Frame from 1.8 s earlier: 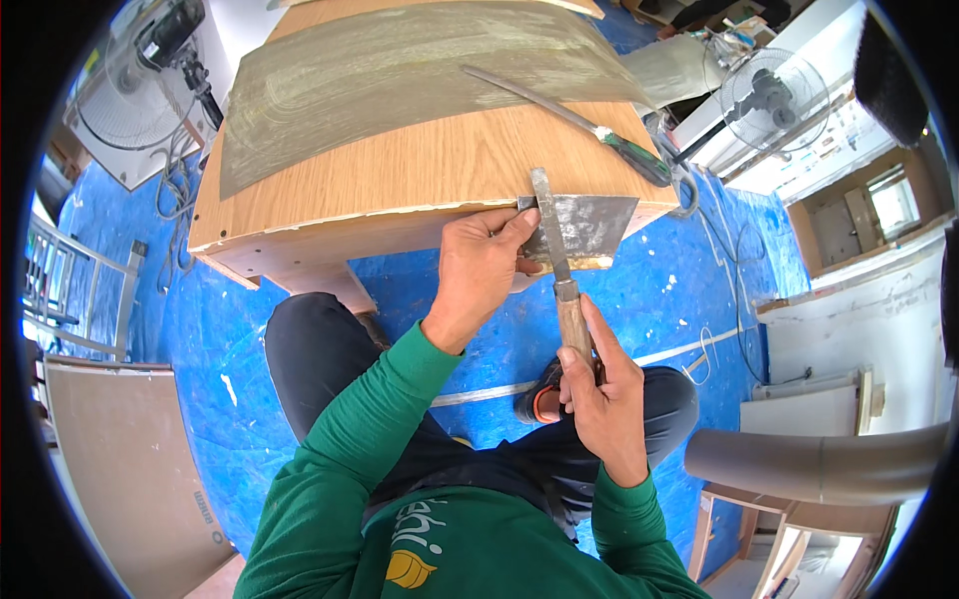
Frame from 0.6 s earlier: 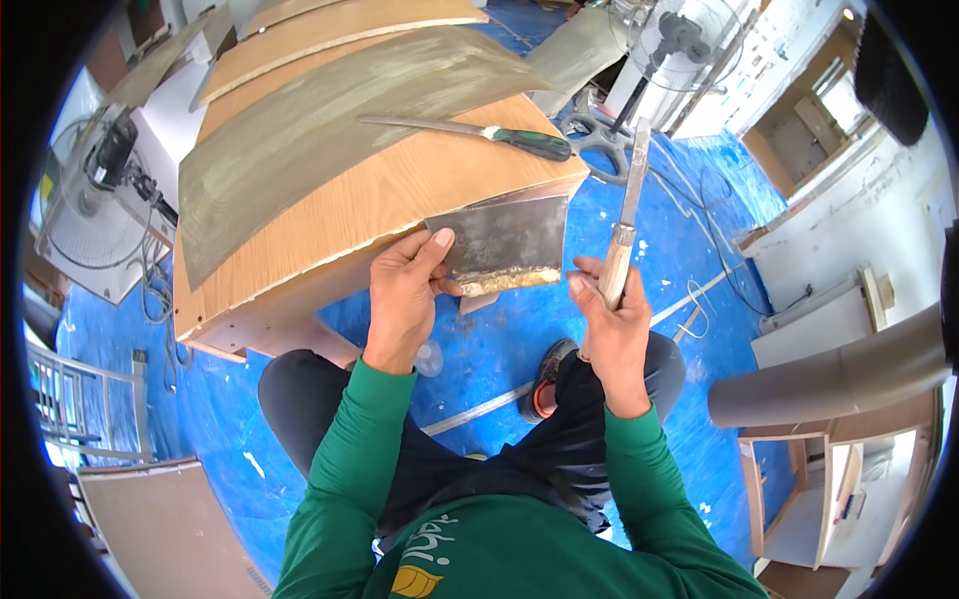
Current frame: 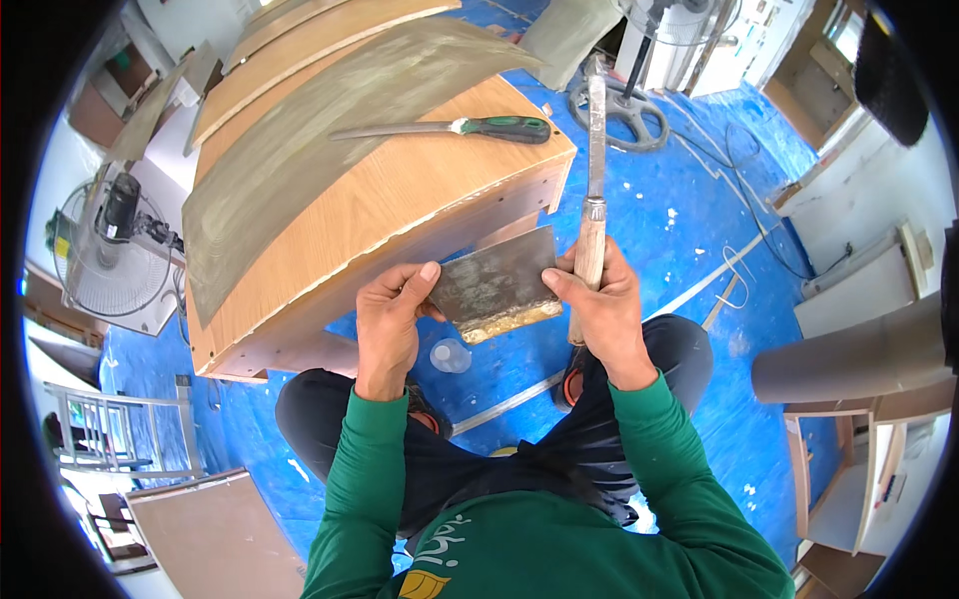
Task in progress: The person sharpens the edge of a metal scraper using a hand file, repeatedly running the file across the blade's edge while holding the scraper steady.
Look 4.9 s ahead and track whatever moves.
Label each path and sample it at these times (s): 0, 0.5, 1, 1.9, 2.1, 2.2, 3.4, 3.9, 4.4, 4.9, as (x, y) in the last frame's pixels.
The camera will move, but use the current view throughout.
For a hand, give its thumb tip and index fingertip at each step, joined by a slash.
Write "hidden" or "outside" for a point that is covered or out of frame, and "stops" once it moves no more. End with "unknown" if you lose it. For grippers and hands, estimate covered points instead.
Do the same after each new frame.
wide metal scraper: (499, 285) (509, 291) (518, 293) (490, 337) (486, 336) (479, 323) (512, 321) (517, 307) (526, 298) (527, 298)
wooden-handled hand file: (595, 210) (612, 215) (619, 218) (314, 250) (305, 242) (291, 229) (281, 231) stops
left hand: (429, 267)/(439, 274) (410, 254)/(454, 276) (433, 275)/(457, 285) (457, 300)/(460, 297) (451, 290)/(453, 289) (436, 284)/(439, 287) (477, 307)/(483, 310) (494, 330)/(491, 331) (504, 353)/(499, 352) (502, 345)/(500, 347)
right hand: (549, 275)/(567, 259) (566, 275)/(582, 261) (576, 276)/(593, 265) (366, 240)/(337, 209) (342, 233)/(320, 204) (342, 217)/(318, 182) (526, 304)/(515, 292) (533, 288)/(521, 278) (541, 282)/(532, 271) (540, 283)/(531, 270)

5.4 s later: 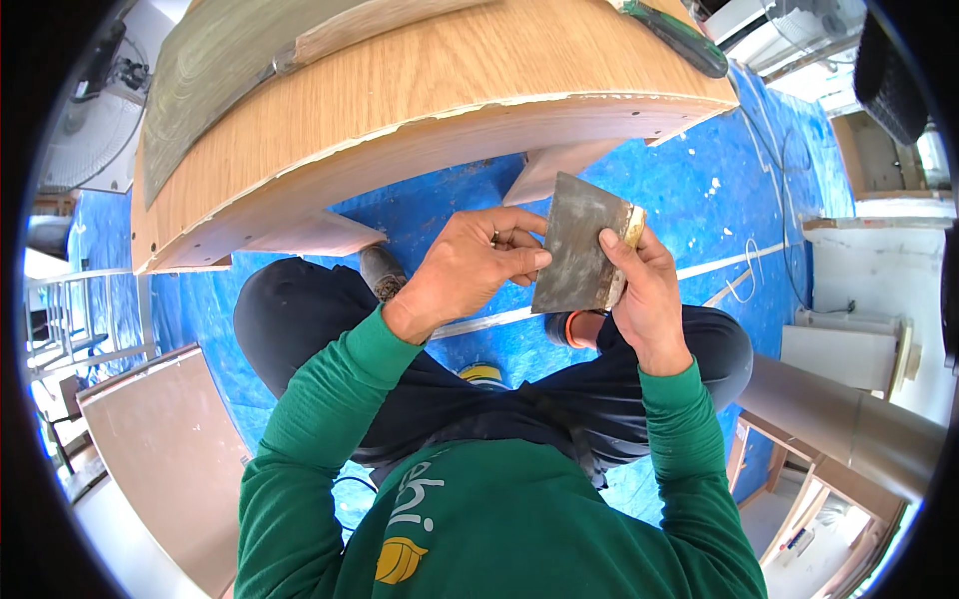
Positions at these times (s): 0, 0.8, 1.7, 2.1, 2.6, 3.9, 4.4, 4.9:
wide metal scraper: (586, 246) (582, 246) (590, 258) (580, 301) (567, 255) (510, 158) stops
wooden-handled hand file: (285, 58) (285, 58) (285, 58) (285, 58) (285, 58) (309, 50) outside (587, 135)
left hand: (548, 260)/(547, 236) (545, 260)/(544, 198) (559, 271)/(569, 215) (569, 258)/(572, 238) (538, 220)/(541, 205) (474, 137)/(508, 137) stops
right hand: (610, 233)/(596, 212) (608, 234)/(596, 213) (606, 234)/(584, 219) (565, 270)/(521, 284) (678, 219)/(593, 222) (360, 40)/(348, 5) (703, 18)/(616, 15) (594, 220)/(594, 146)

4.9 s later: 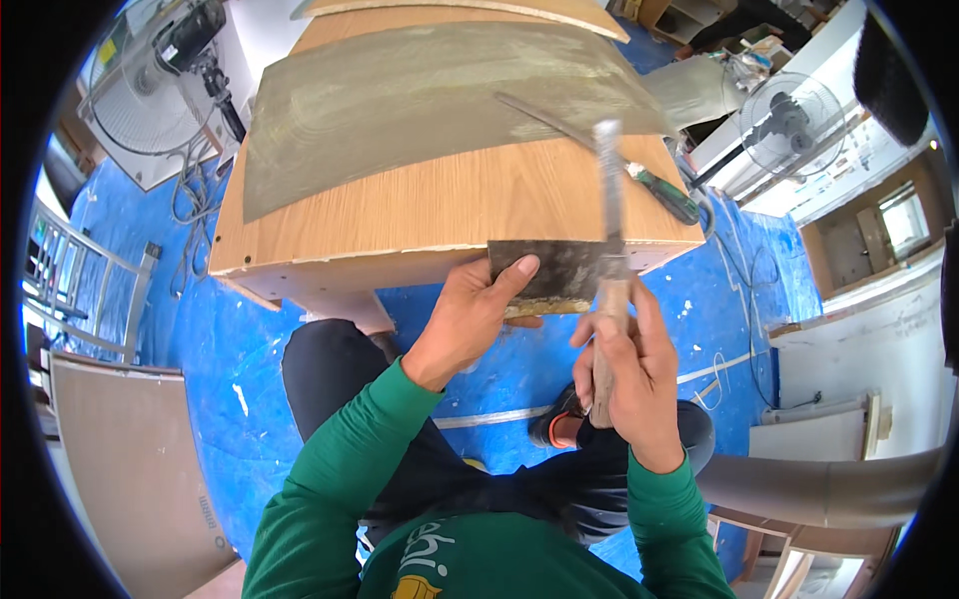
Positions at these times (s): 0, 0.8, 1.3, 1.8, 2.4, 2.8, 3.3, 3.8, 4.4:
wooden-handled hand file: (613, 268) (542, 304) (537, 309) (540, 309) (542, 311) (544, 312) (531, 252) (544, 312) (540, 313)
left hand: (531, 257)/(544, 260) (531, 257)/(544, 272) (543, 256)/(550, 279) (540, 253)/(553, 276) stops
right hand: (611, 318)/(610, 274) (555, 353)/(562, 295) (553, 358)/(559, 299) (553, 359)/(563, 296) (558, 360)/(566, 298) (553, 364)/(568, 303) (538, 306)/(558, 243) (552, 367)/(569, 303) (550, 366)/(567, 302)

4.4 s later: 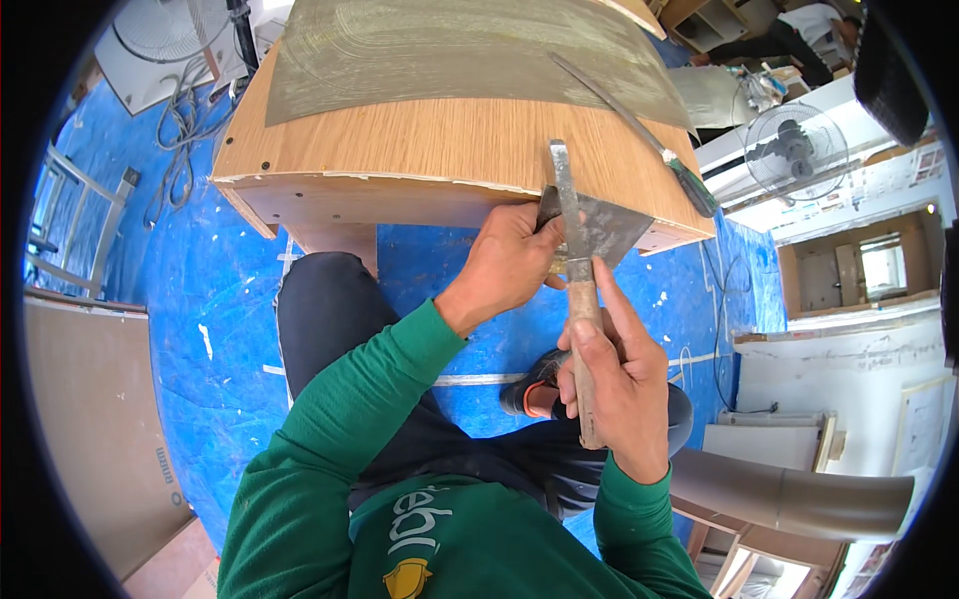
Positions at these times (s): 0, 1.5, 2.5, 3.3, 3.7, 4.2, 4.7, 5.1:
wooden-handled hand file: (580, 271) (585, 276) (583, 280) (588, 289) (595, 285) (605, 302) (574, 300) (568, 297)
left hand: (578, 214)/(579, 233) (570, 215)/(582, 237) (577, 214)/(580, 240) (569, 213)/(578, 232) (572, 212)/(578, 225) (557, 226)/(566, 225) (554, 228)/(559, 232) (560, 229)/(558, 235)
right hand: (585, 325)/(600, 265) (585, 335)/(603, 273) (584, 341)/(599, 275) (590, 350)/(604, 286) (596, 345)/(612, 283) (597, 357)/(614, 301) (573, 362)/(589, 294) (567, 358)/(584, 289)

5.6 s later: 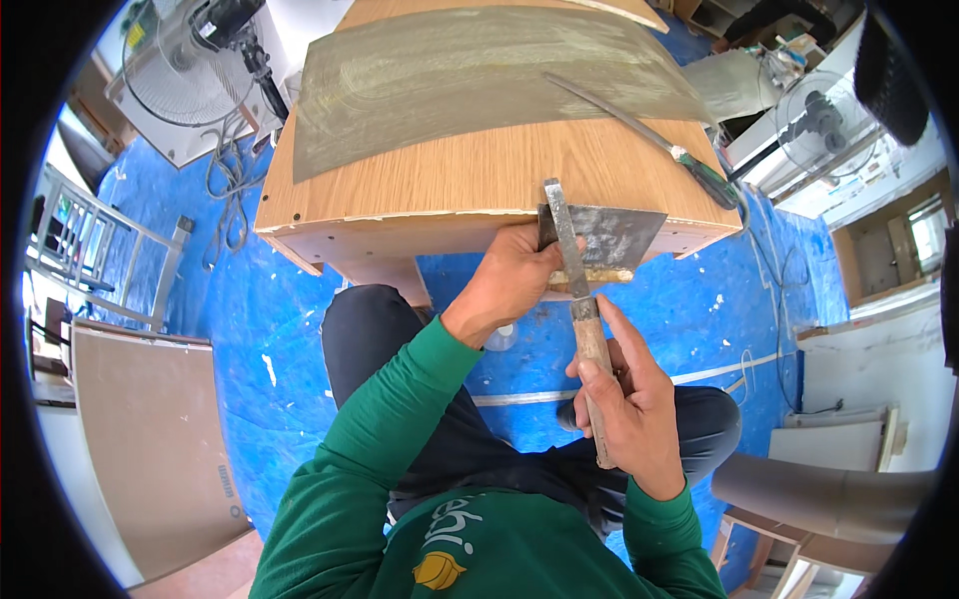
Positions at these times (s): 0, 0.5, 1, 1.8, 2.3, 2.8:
wooden-handled hand file: (584, 310) (587, 311) (614, 278) (587, 302) (617, 245) (586, 294)
right hand: (585, 367)/(601, 302) (584, 373)/(604, 310) (611, 337)/(633, 275) (587, 361)/(604, 299) (615, 307)/(634, 245) (590, 357)/(604, 290)

